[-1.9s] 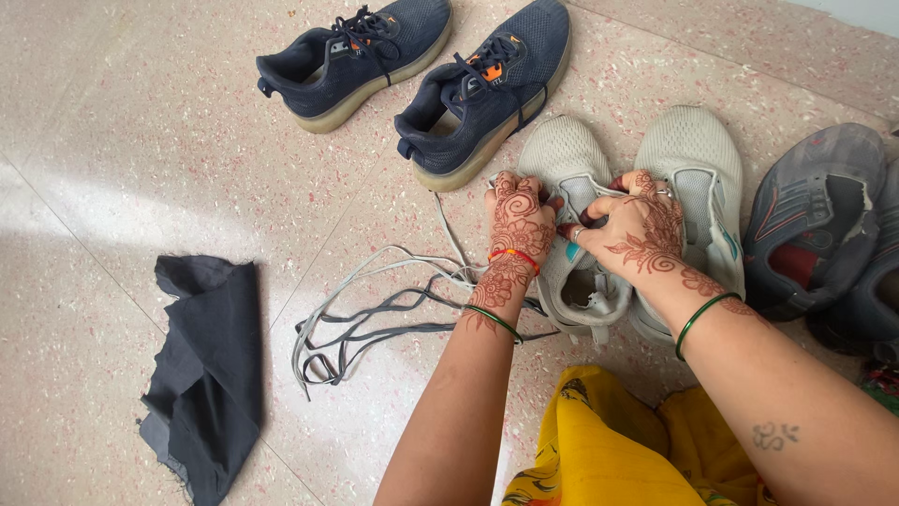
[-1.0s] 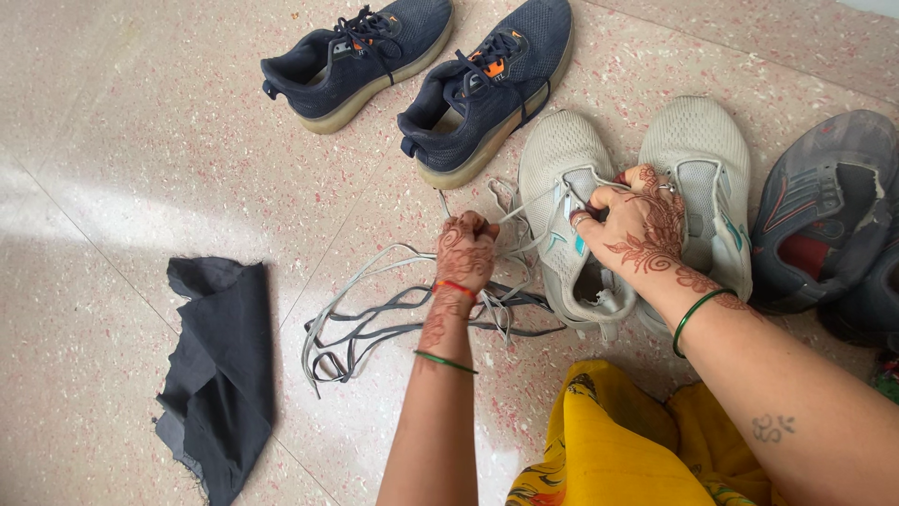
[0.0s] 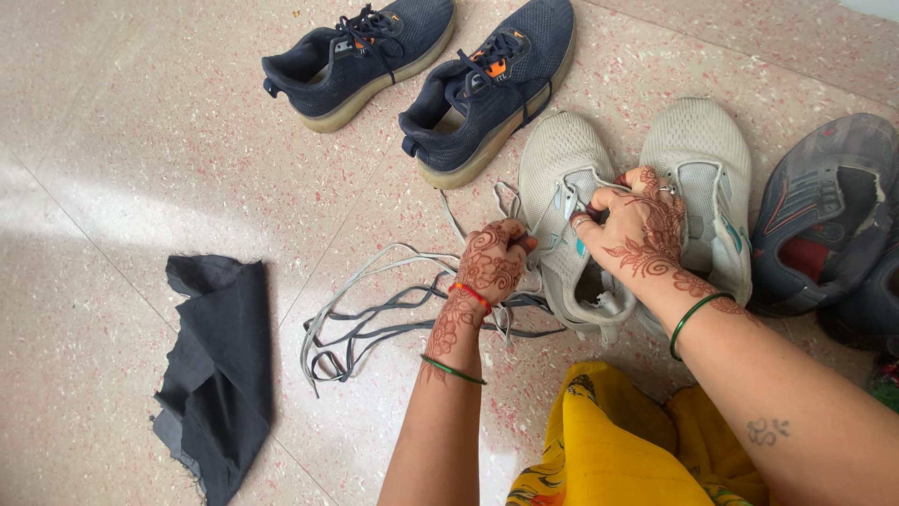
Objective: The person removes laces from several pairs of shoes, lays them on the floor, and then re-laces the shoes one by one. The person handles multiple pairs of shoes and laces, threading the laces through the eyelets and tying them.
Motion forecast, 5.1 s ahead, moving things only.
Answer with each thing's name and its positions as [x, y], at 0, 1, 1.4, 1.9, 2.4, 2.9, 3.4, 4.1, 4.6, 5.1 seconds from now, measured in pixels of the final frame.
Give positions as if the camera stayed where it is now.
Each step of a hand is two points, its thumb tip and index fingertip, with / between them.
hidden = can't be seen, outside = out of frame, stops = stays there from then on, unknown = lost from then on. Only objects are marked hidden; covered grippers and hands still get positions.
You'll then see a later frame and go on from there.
white shoelace: [531, 239] [548, 233] [557, 204] [548, 232] [557, 205] [542, 247] [555, 221] [552, 222] [546, 247] [551, 244]
left hand: [523, 249]/[527, 243] [556, 253]/[558, 246] [563, 189]/[542, 188] [557, 243]/[556, 241] [565, 185]/[550, 186] [545, 254]/[554, 245] [566, 206]/[562, 197] [568, 187]/[547, 192] [551, 254]/[556, 250] [564, 194]/[560, 195]

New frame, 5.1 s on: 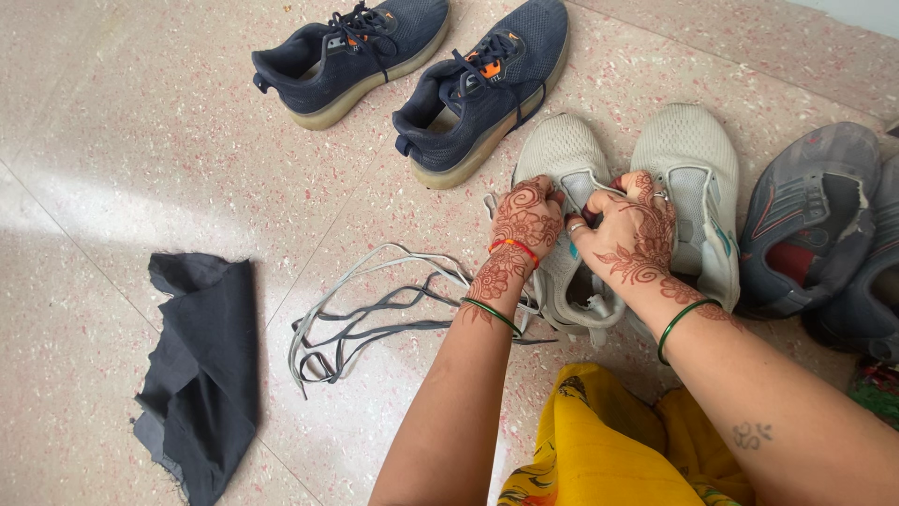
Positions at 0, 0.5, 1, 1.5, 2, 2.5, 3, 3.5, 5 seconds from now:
white shoelace: [542, 246] [528, 257] [535, 261] [539, 267] [534, 269] [533, 278] [527, 279] [528, 267] [505, 265]
left hand: [556, 196]/[551, 197] [531, 242]/[533, 242] [548, 214]/[551, 214] [555, 192]/[533, 199] [545, 209]/[553, 204] [546, 194]/[544, 188] [534, 203]/[542, 195] [544, 177]/[544, 190] [507, 218]/[475, 198]
right hand: [572, 229]/[592, 221] [571, 226]/[592, 223] [572, 225]/[591, 220] [575, 226]/[593, 222] [578, 220]/[599, 217] [564, 235]/[557, 182] [567, 207]/[552, 164] [551, 221]/[551, 168] [557, 204]/[571, 156]

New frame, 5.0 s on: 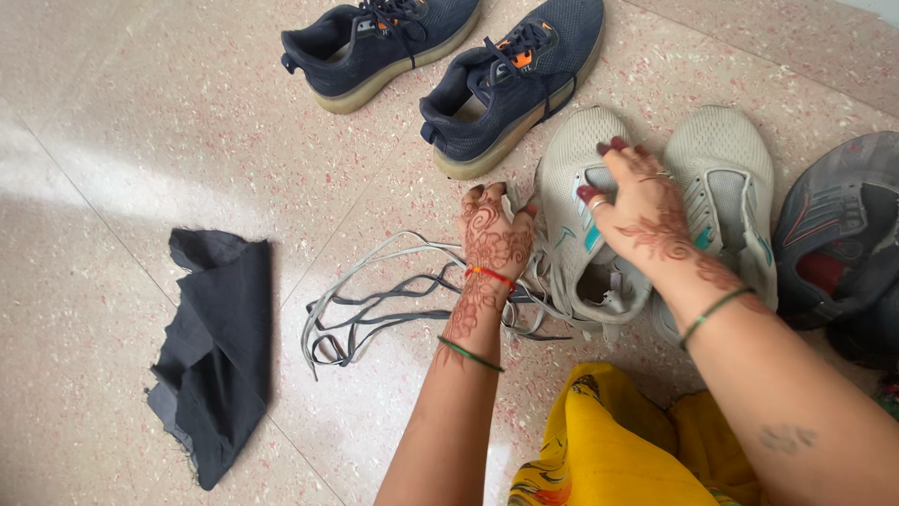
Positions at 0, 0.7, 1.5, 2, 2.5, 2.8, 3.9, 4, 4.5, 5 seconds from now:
off-white sneaker with teal accents: [589, 215] [616, 190] [607, 180] stops
white shoelace: [525, 253] [528, 240] [606, 244] hidden hidden hidden hidden hidden hidden hidden
left hand: [531, 205]/[499, 184] [573, 286]/[579, 220] [574, 251]/[596, 220] unknown
right hand: [583, 194]/[601, 147] [654, 262]/[671, 203] [706, 309]/[699, 233] unknown

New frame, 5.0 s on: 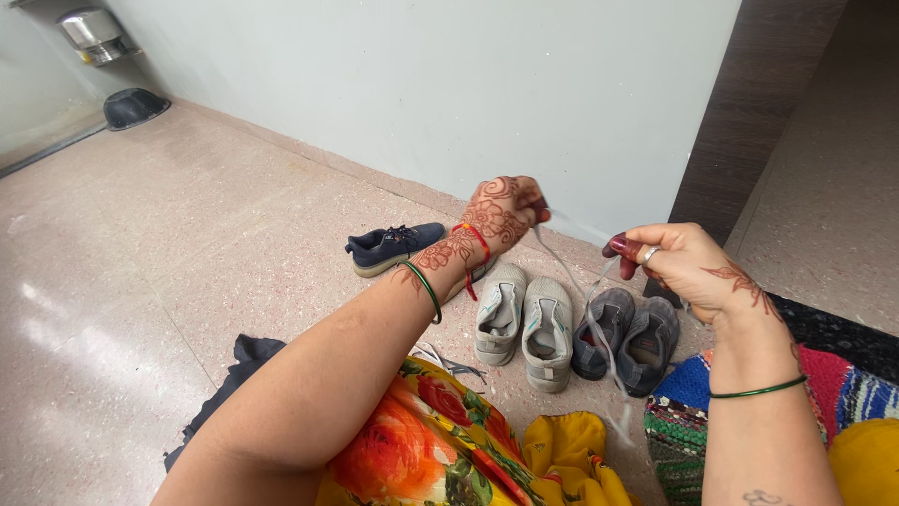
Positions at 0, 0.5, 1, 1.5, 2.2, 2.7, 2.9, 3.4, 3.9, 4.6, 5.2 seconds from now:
white shoelace: [576, 281] [572, 301] [580, 287] [559, 223] [560, 286] [551, 293] [573, 287] [575, 248] [638, 228] [621, 249] [544, 288]
left hand: [538, 217]/[549, 215] [577, 255]/[580, 245] [576, 221]/[579, 215] [539, 204]/[543, 200] [563, 213]/[568, 208] [576, 225]/[575, 226] [576, 222]/[586, 225] [587, 234]/[593, 250] [531, 228]/[534, 232] [470, 223]/[465, 217] [439, 239]/[443, 232]
right hand: [635, 256]/[611, 251] [612, 258]/[599, 269] [619, 257]/[591, 247] [662, 238]/[647, 237] [619, 244]/[601, 206] [609, 230]/[596, 218] [614, 225]/[600, 215] [684, 202]/[675, 206] [833, 227]/[820, 231] [790, 241]/[789, 239] [665, 249]/[672, 241]

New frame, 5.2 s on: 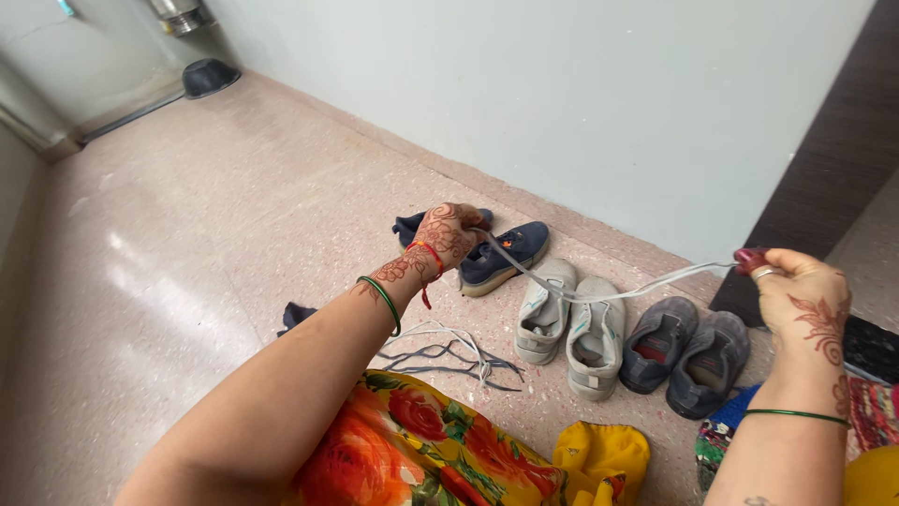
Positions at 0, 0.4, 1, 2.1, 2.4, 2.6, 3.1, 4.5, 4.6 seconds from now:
white shoelace: [597, 297] [548, 310] [458, 290] [405, 308] [398, 309] [393, 317] [381, 321] [394, 316] [393, 317]
left hand: [481, 237]/[486, 228] [462, 235]/[470, 227] [374, 257]/[388, 252] [343, 330]/[351, 308] [363, 346]/[348, 329] [343, 359]/[322, 349] [325, 368]/[316, 357] [386, 335]/[361, 330] [388, 334]/[361, 329]
right hand: [751, 261]/[761, 252] [649, 266]/[654, 254] [580, 279]/[577, 266] [477, 314]/[478, 315] [476, 328]/[474, 327] [464, 339]/[464, 331] [461, 340]/[457, 332] [441, 340]/[456, 315] [440, 340]/[458, 313]

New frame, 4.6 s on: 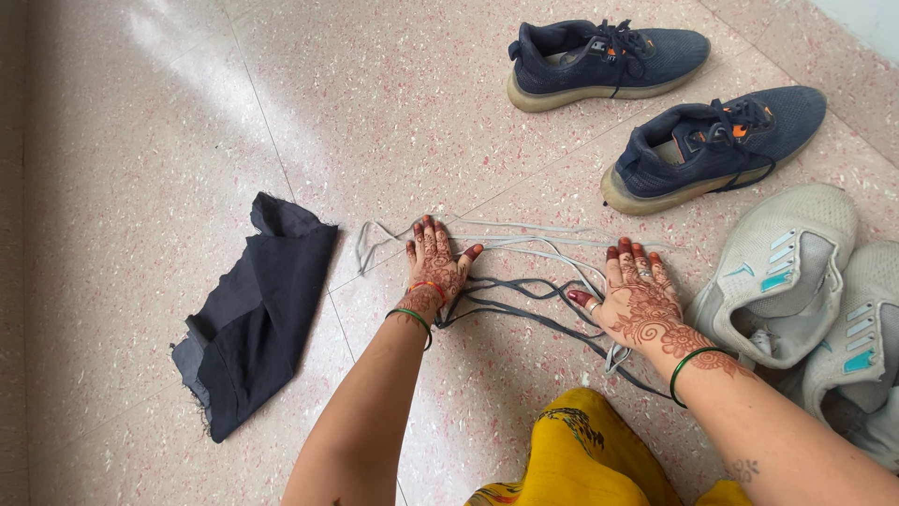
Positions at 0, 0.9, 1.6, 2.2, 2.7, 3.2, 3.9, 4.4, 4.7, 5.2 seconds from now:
white shoelace: [531, 252] [515, 303] [511, 288] [511, 251] [512, 253] [522, 250] [542, 257] stops
dark gray shoelace: [527, 287] [527, 287] [527, 287] [527, 287] [527, 287] [527, 287] [531, 337] [535, 305] [560, 316] [512, 296]
left hand: [479, 248]/[435, 221] [452, 334]/[443, 306] [468, 278]/[473, 274] [398, 251]/[398, 243] [422, 263]/[409, 239] [453, 271]/[408, 243] [433, 309]/[429, 298] [482, 272]/[484, 261] [513, 294]/[527, 275] [410, 275]/[417, 261]
right hand: [574, 292]/[615, 245] [607, 357]/[604, 315] [557, 297]/[551, 302] [629, 255]/[625, 247] [593, 275]/[611, 236] [578, 303]/[621, 246] [582, 359]/[579, 314] [533, 313]/[519, 312] [514, 317]/[500, 319] [577, 302]/[572, 304]

